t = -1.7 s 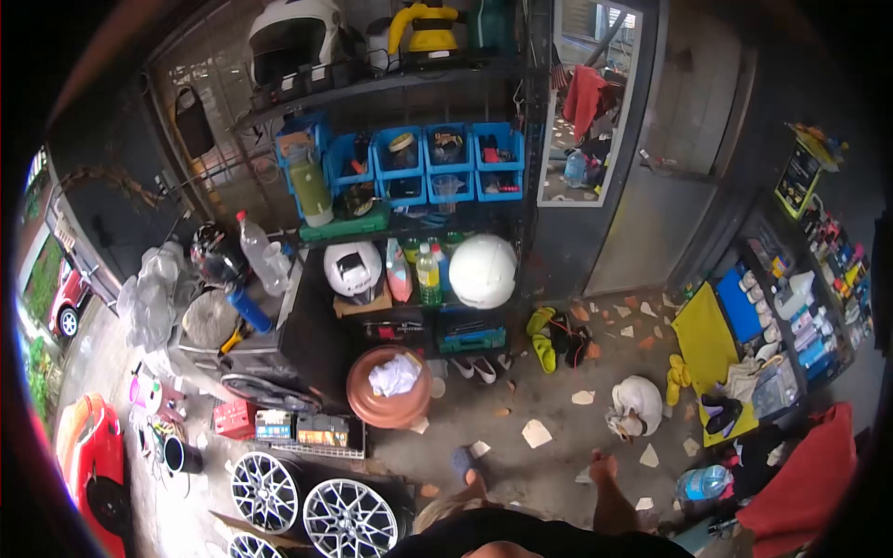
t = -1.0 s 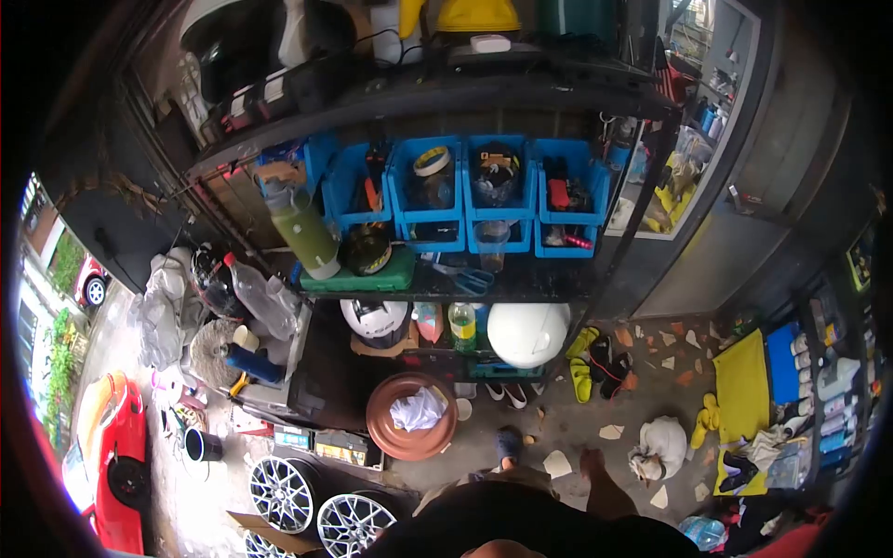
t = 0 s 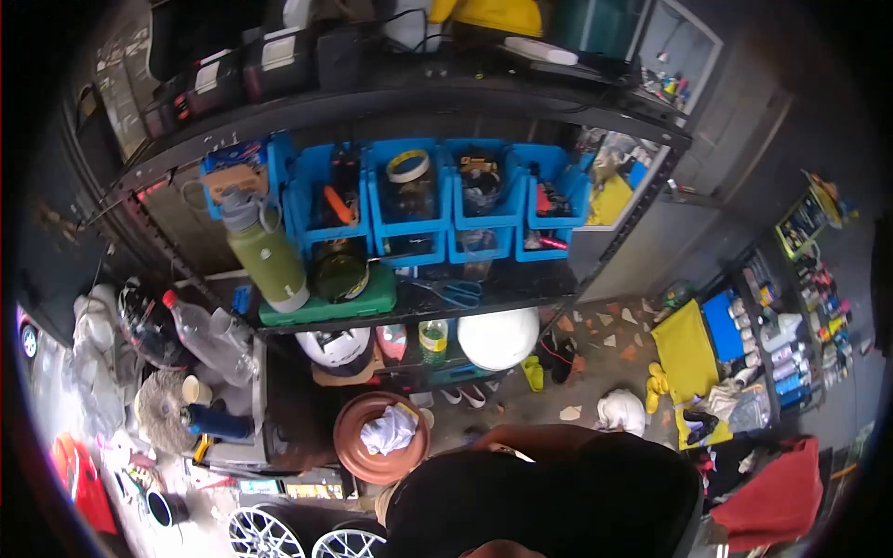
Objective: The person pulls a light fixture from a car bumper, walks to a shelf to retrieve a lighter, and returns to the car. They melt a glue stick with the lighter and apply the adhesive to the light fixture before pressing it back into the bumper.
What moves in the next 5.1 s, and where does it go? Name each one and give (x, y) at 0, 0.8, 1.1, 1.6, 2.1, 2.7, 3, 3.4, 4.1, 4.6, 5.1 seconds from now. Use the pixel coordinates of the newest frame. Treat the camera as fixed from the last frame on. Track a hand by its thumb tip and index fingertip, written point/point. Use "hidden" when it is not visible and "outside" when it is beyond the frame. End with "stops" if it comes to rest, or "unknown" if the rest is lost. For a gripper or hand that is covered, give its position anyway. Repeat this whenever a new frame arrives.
left hand: (374, 496)/(375, 504) (363, 479)/(363, 486) (360, 464)/(358, 470) (386, 398)/(378, 400) (730, 438)/(687, 370) unknown
right hand: (472, 462)/(469, 465) (478, 447)/(479, 451) (491, 448)/(490, 454) (508, 448)/(501, 445) (797, 378)/(791, 372) (797, 338)/(795, 327) (790, 306)/(790, 290) (666, 265)/(656, 241) (514, 220)/(511, 197) (510, 220)/(513, 196) (553, 241)/(551, 231)

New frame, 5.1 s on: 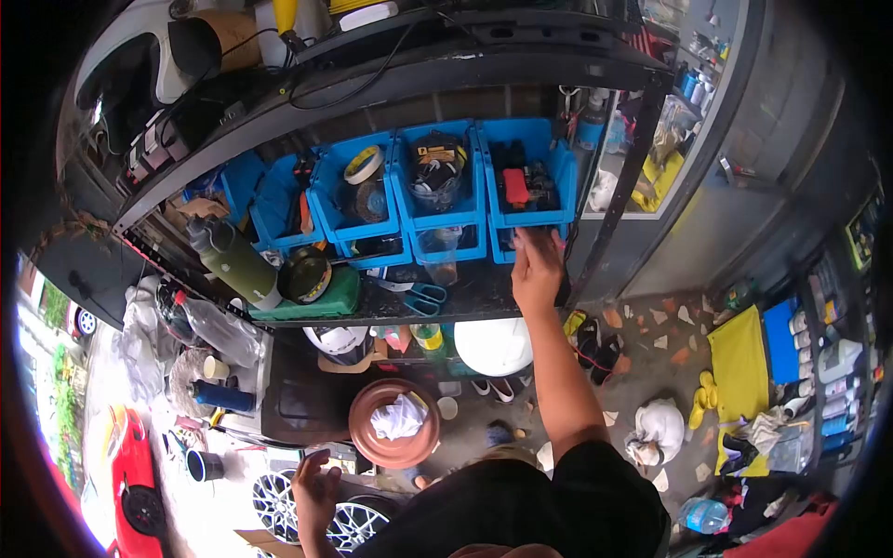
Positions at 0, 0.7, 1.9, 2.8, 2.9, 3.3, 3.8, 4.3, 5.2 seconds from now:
yellow-orange lighter: hidden hidden hidden hidden hidden hidden hidden outside (117, 504)
left hand: (335, 472)/(327, 455) (393, 433)/(397, 435) outside unknown
right hand: (522, 243)/(519, 230) (459, 293)/(467, 276) (259, 500)/(259, 484) unknown

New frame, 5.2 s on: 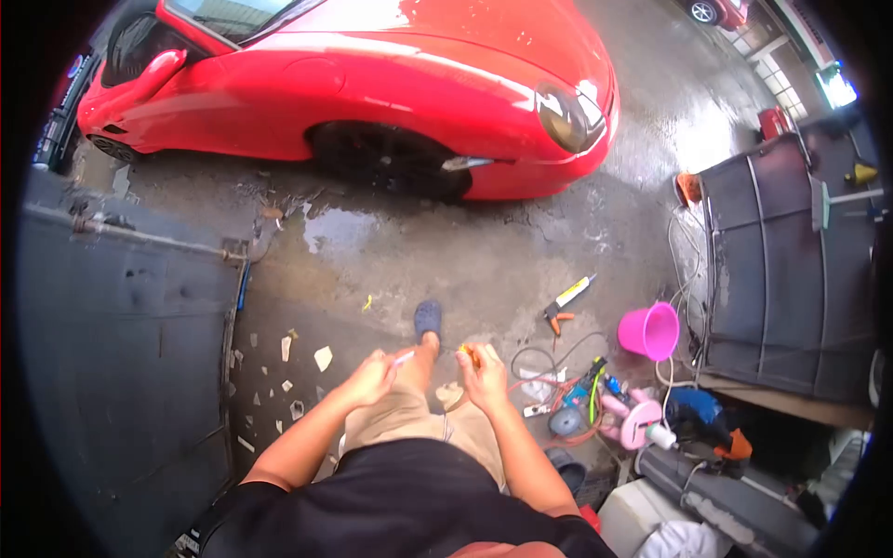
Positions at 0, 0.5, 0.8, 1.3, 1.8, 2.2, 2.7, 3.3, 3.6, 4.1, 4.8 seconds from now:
yellow-orange lighter: (472, 356) (492, 184) (476, 174) (443, 190) (430, 188) stops
translucent glue stick: (399, 360) (463, 144) (456, 159) (426, 189) (411, 186) stops
left hand: (394, 369)/(399, 362) (459, 151)/(457, 146) (450, 163)/(450, 156) (424, 193)/(423, 187) (409, 190)/(407, 185) stops
right hand: (460, 354)/(468, 348) (484, 182)/(490, 185) (469, 175)/(474, 173) (440, 192)/(439, 190) (429, 191)/(427, 190) stops

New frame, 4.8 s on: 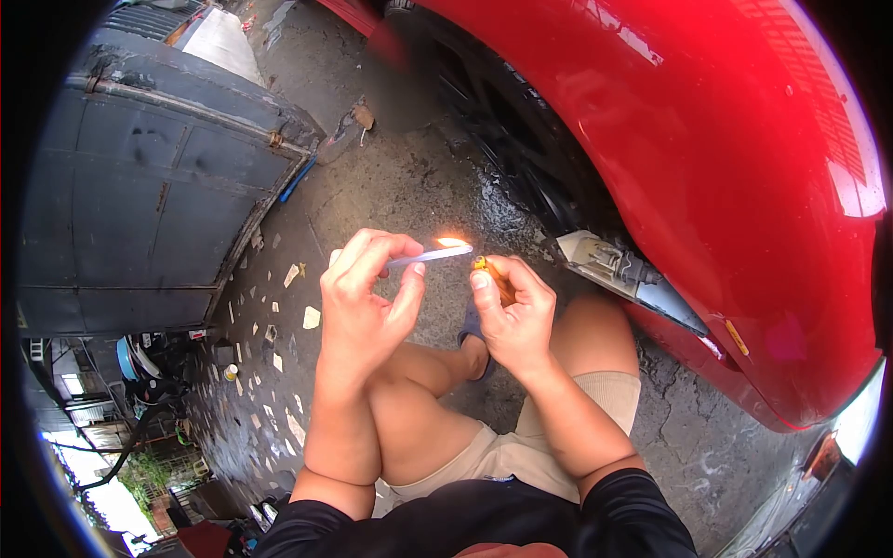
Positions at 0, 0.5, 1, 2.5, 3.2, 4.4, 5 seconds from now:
yellow-orange lighter: (494, 279) (490, 279) (497, 338) (722, 432) (712, 380) (697, 359) (691, 361)
translucent glue stick: (419, 258) (416, 259) (436, 279) (709, 377) (699, 351) (685, 366) (679, 368)
left hand: (411, 265)/(410, 252) (411, 267)/(407, 254) (428, 277)/(451, 269) (661, 299)/(640, 273) (667, 304)/(639, 275) (663, 311)/(638, 281) (661, 316)/(636, 285)
right hand: (473, 275)/(480, 265) (467, 278)/(477, 270) (466, 306)/(473, 288) (699, 377)/(726, 370) (679, 330)/(699, 324) (663, 323)/(678, 314) (662, 326)/(672, 317)

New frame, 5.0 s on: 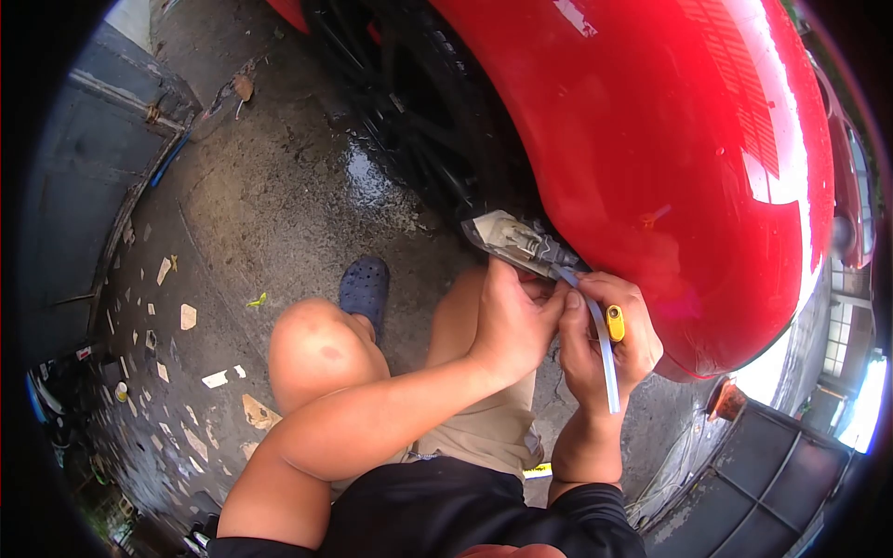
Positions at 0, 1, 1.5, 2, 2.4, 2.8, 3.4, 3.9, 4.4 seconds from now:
yellow-orange lighter: (614, 324) (642, 359) (555, 432) (201, 523) (211, 456) (206, 407) (207, 397) (215, 408) (219, 414)
translucent glue stick: (603, 331) (630, 352) (518, 426) (225, 524) (243, 466) (246, 432) (242, 423) (248, 431) (252, 434)
clear side marker light fixture: (534, 251) (535, 252) (542, 254) (550, 250) stops
left hand: (569, 282)/(540, 253) (569, 275)/(551, 254) (573, 273)/(545, 245) (573, 265)/(547, 227) (572, 271)/(550, 247) (570, 260)/(553, 236) (567, 259)/(554, 240) (565, 266)/(554, 242) (568, 264)/(549, 250)
right hand: (579, 292)/(591, 282) (601, 314)/(618, 306) (468, 415)/(481, 386) (201, 507)/(169, 487) (232, 442)/(200, 417) (241, 416)/(210, 382) (238, 412)/(213, 376) (248, 421)/(214, 379) (252, 424)/(215, 381)

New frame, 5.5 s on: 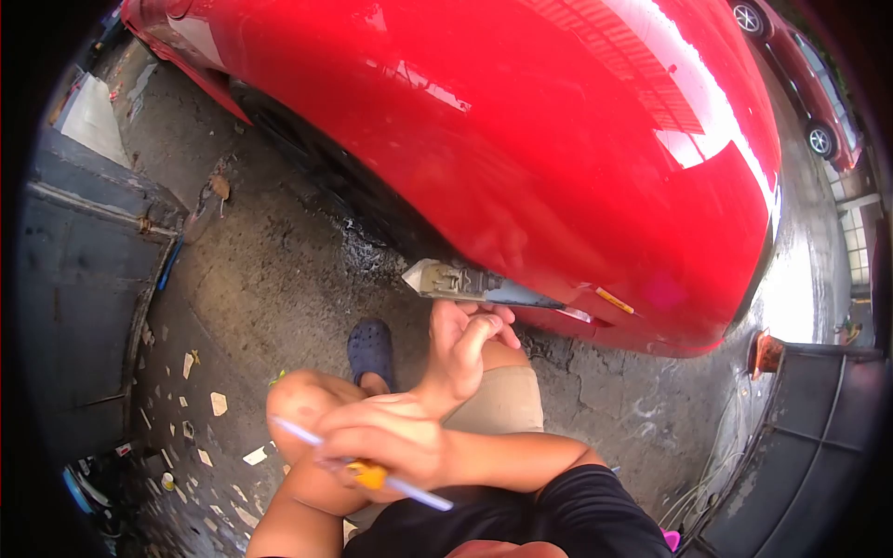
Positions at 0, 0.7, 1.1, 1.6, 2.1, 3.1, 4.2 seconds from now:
yellow-orange lighter: (367, 474) (460, 401) (543, 387) (574, 355) (535, 348) (545, 336) (548, 339)
translucent glue stick: (363, 467) (440, 378) (382, 334) (424, 302) (414, 298) (418, 293) (423, 294)
clear side marker light fixture: (481, 286) (480, 283) (480, 283) (478, 283) (457, 286) stops
left hand: (489, 316)/(495, 297) (420, 366)/(441, 340) (398, 328)/(388, 312) (461, 303)/(443, 261) (446, 297)/(417, 272) (458, 298)/(416, 266) (457, 299)/(427, 259)
right hand: (332, 458)/(326, 444) (439, 384)/(433, 355) (524, 356)/(525, 339) (558, 330)/(571, 306) (514, 338)/(517, 322) (519, 342)/(513, 318) (523, 332)/(514, 321)

